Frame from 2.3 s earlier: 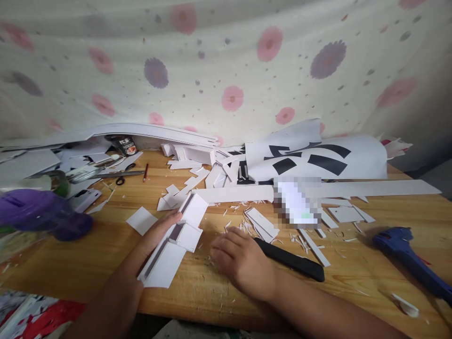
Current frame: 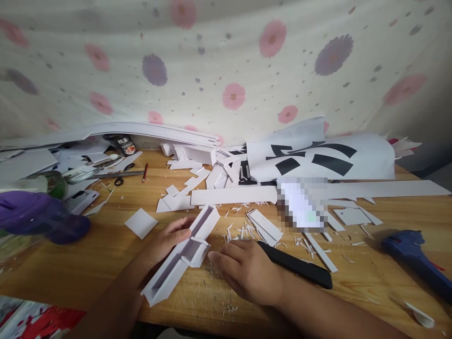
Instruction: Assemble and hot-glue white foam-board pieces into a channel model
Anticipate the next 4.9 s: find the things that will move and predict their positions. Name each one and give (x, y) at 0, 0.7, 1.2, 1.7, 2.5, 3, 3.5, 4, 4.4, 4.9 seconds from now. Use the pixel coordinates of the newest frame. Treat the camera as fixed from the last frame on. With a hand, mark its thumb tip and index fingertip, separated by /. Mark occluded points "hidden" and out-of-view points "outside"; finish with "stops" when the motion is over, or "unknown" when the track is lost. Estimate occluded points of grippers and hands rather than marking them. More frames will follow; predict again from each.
white foam-board channel model: (183, 253) (177, 256) (178, 264) (177, 291) (181, 295) (183, 292) (192, 252) (167, 225) (181, 218) (199, 218)
left hand: (194, 229)/(202, 221) (190, 231)/(203, 222) (195, 238)/(209, 229) (206, 241)/(212, 250) (216, 253)/(218, 253) (212, 246)/(210, 254) (139, 262)/(169, 237) (127, 246)/(138, 240) (155, 253)/(169, 233) (203, 255)/(203, 230)
right hand: (218, 263)/(210, 259) (222, 259)/(206, 242) (225, 248)/(221, 219) (213, 274)/(212, 236) (208, 288)/(205, 247) (213, 275)/(211, 247) (232, 237)/(228, 226) (230, 236)/(228, 216) (226, 252)/(218, 235) (218, 265)/(215, 238)

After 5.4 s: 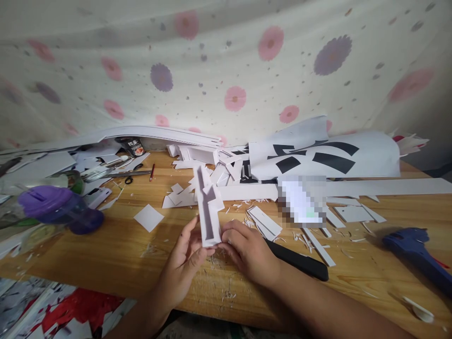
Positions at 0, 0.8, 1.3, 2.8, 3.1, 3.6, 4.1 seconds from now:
white foam-board channel model: (208, 204) (218, 204) (205, 198) (209, 207) stops
left hand: (204, 244)/(199, 216) (206, 228)/(206, 232) (199, 228)/(198, 216) (214, 253)/(204, 215) stops
right hand: (221, 243)/(222, 247) (216, 254)/(216, 255) (219, 251)/(217, 254) (218, 249)/(215, 247) (221, 249)/(217, 249) (219, 249)/(216, 247) (219, 250)/(213, 246)

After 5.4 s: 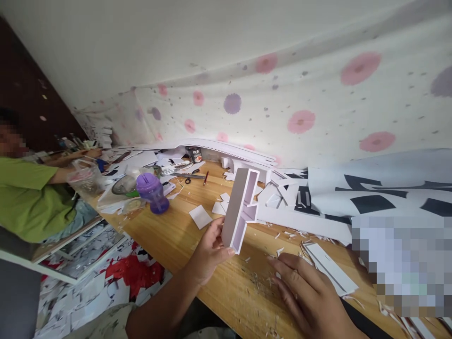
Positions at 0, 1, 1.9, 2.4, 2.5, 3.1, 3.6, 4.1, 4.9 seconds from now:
white foam-board channel model: (239, 210) (259, 241) (256, 253) (244, 241) (242, 238) (226, 224) (215, 225) (214, 225) (239, 241)
left hand: (234, 249)/(232, 219) (232, 278)/(248, 250) (249, 285)/(254, 249) (235, 265)/(244, 242) (233, 262)/(244, 241) (211, 225)/(234, 229) (223, 236)/(221, 216) (214, 222)/(221, 216) (243, 239)/(253, 241)
right hand: (283, 275)/(269, 261) (278, 266)/(288, 233) (270, 275)/(275, 243) (277, 272)/(280, 241) (277, 271)/(278, 242) (280, 270)/(272, 248) (279, 271)/(271, 251) (278, 274)/(269, 252) (267, 319)/(260, 273)

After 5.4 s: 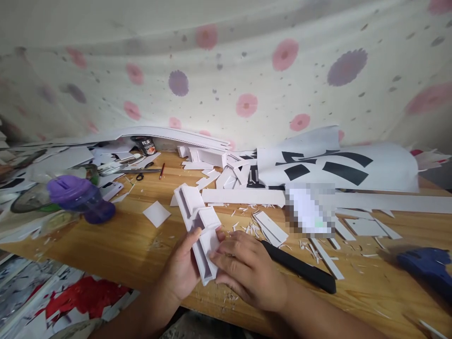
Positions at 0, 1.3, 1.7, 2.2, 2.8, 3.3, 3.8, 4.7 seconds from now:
white foam-board channel model: (201, 231) (180, 225) (195, 240) (206, 252) (219, 226) (226, 219) (222, 219) (188, 222)
left hand: (204, 227)/(219, 228) (184, 227)/(184, 220) (201, 244)/(201, 219) (213, 256)/(215, 222) (206, 246)/(207, 237) (210, 239)/(220, 241) (206, 235)/(212, 239) (169, 229)/(172, 232)
right hand: (216, 282)/(211, 258) (223, 262)/(212, 260) (227, 254)/(218, 237) (222, 260)/(222, 225) (230, 239)/(233, 222) (226, 239)/(234, 222) (226, 240)/(233, 221) (222, 264)/(218, 268)

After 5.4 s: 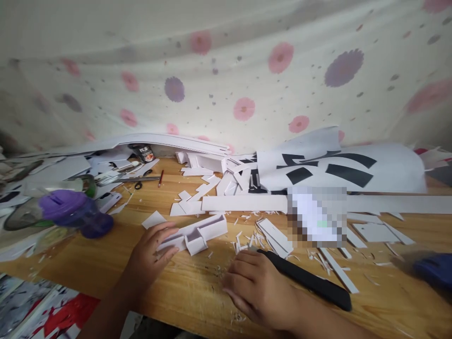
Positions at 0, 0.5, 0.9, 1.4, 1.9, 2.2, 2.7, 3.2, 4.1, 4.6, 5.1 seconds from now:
white foam-board channel model: (194, 234) (199, 233) (199, 233) (200, 245) (203, 256) (202, 256) (200, 258) (197, 259) (194, 254) (194, 254) (190, 249)
left hand: (175, 242)/(177, 230) (168, 251)/(167, 228) (164, 249)/(165, 236) (162, 252)/(165, 237) (164, 257)/(169, 241) (163, 254)/(167, 238) (157, 254)/(165, 243) (159, 259)/(163, 242) (155, 261)/(157, 244) (157, 265)/(159, 244) (154, 260)/(155, 241)

